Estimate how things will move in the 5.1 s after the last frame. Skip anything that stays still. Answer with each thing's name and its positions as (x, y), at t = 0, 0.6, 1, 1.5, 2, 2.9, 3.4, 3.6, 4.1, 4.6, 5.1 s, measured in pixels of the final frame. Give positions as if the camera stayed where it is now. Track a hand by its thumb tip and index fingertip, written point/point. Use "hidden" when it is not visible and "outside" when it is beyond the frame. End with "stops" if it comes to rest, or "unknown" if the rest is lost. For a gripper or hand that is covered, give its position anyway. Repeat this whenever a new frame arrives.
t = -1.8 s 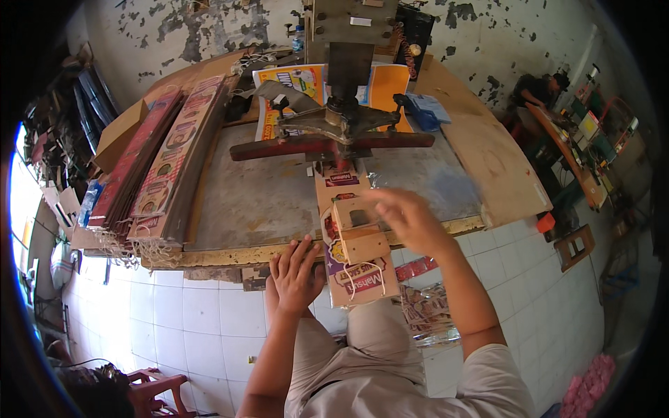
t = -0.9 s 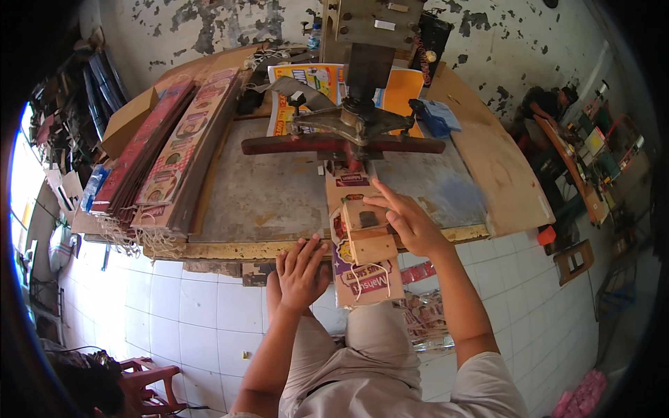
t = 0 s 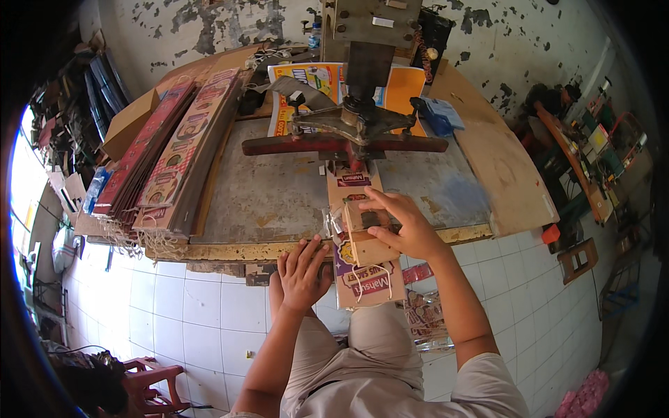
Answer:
left hand: (322, 266)/(324, 247) (323, 265)/(323, 247) (323, 266)/(324, 246) (323, 265)/(324, 247) (324, 265)/(324, 246) (317, 264)/(318, 246) (315, 266)/(314, 246) (315, 265)/(313, 246) (317, 266)/(313, 245) (242, 253)/(238, 224) (174, 196)/(167, 179)
right hand: (372, 231)/(369, 186) (370, 233)/(367, 187) (370, 233)/(367, 189) (369, 233)/(368, 190) (369, 232)/(369, 192) (425, 240)/(430, 222) (423, 248)/(428, 228) (422, 248)/(428, 228) (421, 249)/(428, 229) (418, 248)/(428, 228) (427, 249)/(434, 230)

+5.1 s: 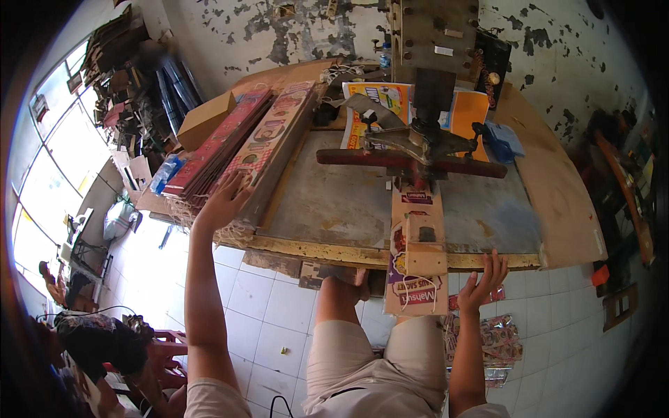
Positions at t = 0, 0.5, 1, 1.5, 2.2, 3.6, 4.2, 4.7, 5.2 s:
wooden block with dark patch: (425, 246) (425, 246) (425, 246) (425, 246) (425, 246) (425, 246) (425, 244) (435, 243) (420, 209)
left hand: (246, 189)/(241, 174) (261, 186)/(245, 164) (263, 181)/(241, 162) (269, 181)/(242, 160) (276, 178)/(252, 157) (251, 184)/(241, 163) (371, 271)/(383, 253) (385, 271)/(399, 244) (389, 270)/(396, 246)
right hand: (476, 272)/(485, 254) (476, 273)/(486, 255) (480, 272)/(492, 254) (481, 266)/(493, 248) (485, 262)/(495, 245) (477, 275)/(486, 258) (426, 280)/(427, 260) (433, 284)/(440, 262) (422, 242)/(424, 225)

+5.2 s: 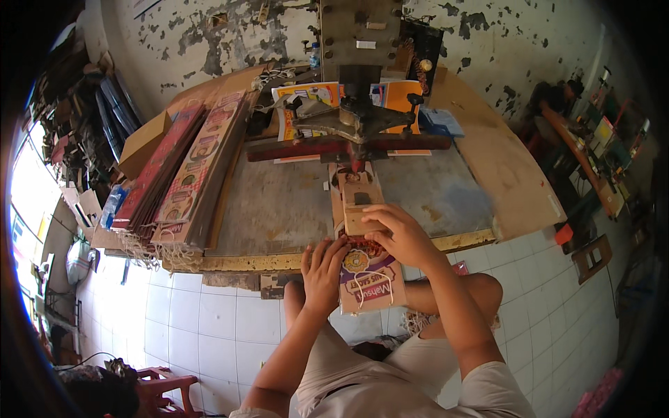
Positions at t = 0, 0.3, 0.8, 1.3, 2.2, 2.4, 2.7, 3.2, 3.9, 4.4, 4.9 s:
wooden block with dark patch: (362, 205) (357, 193) (358, 196) (357, 197) (354, 198) (353, 199) (353, 198) (358, 199) (363, 199) (359, 197) (424, 241)
right hand: (370, 237)/(369, 220) (362, 212)/(360, 198) (362, 216)/(361, 201) (364, 216)/(363, 201) (383, 208)/(378, 193) (381, 208)/(378, 193) (382, 207)/(379, 192) (386, 206)/(381, 190) (388, 204)/(383, 190) (368, 208)/(372, 193) (432, 274)/(441, 257)

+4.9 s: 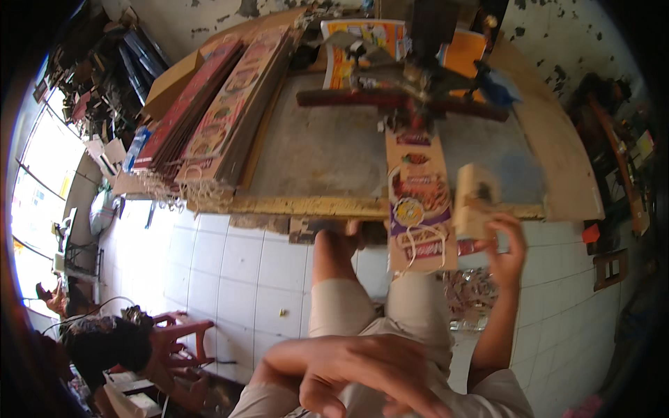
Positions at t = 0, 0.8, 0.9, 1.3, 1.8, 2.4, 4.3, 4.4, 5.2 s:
wooden block with dark patch: (477, 202) (558, 189) (563, 187) stops
left hand: (328, 412)/(431, 409) outside outside outside (344, 232)/(329, 210) (340, 226)/(324, 213) stops
right hand: (479, 240)/(491, 223) (533, 203)/(541, 188) (509, 213)/(517, 195) (500, 218)/(508, 198) (498, 221)/(508, 201) stops

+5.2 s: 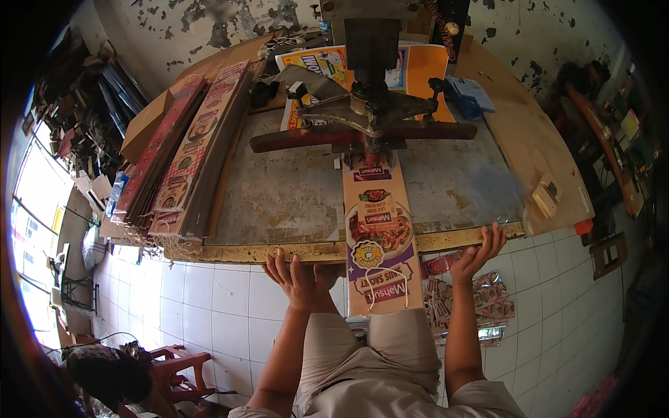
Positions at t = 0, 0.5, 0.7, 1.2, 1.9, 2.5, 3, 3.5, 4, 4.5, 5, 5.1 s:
printed Mahsuri cardboard strip with string loop: (378, 214) (378, 214) (378, 214) (378, 214) (378, 213) (377, 210) (390, 206) (397, 202) (394, 193) (395, 185) (388, 180) (398, 182)
left hand: (314, 264)/(293, 255) (314, 264)/(294, 254) (315, 264)/(293, 254) (316, 266)/(300, 250) (316, 269)/(304, 248) (323, 179)/(324, 160) (367, 117)/(365, 102) (353, 110)/(339, 102) (350, 97)/(356, 91) (345, 86)/(352, 82) (341, 81)/(347, 79) (356, 81)/(363, 80)

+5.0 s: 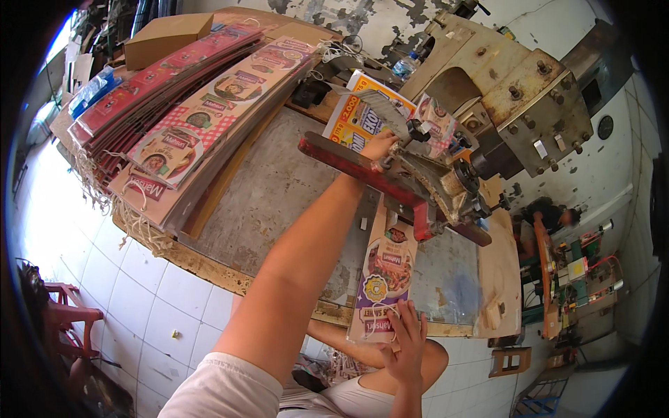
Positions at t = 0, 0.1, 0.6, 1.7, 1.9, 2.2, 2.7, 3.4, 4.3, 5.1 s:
printed Mahsuri cardboard strip with string loop: (392, 254) (397, 259) (389, 244) (376, 239) stops
left hand: (398, 139)/(401, 139) (407, 146)/(411, 149) (385, 148)/(390, 146) (356, 295)/(368, 264) (356, 295)/(366, 264) (355, 293)/(368, 262) (356, 294)/(369, 263) (356, 295)/(368, 262) (355, 296)/(367, 262) (354, 292)/(363, 257)
right hand: (376, 343)/(390, 314) (380, 344)/(394, 316) (382, 329)/(397, 298) (373, 320)/(389, 289) (373, 320)/(389, 291) (373, 321)/(390, 290) (373, 323)/(392, 291) (390, 305)/(413, 275) (385, 302)/(407, 272) (409, 313)/(412, 299)

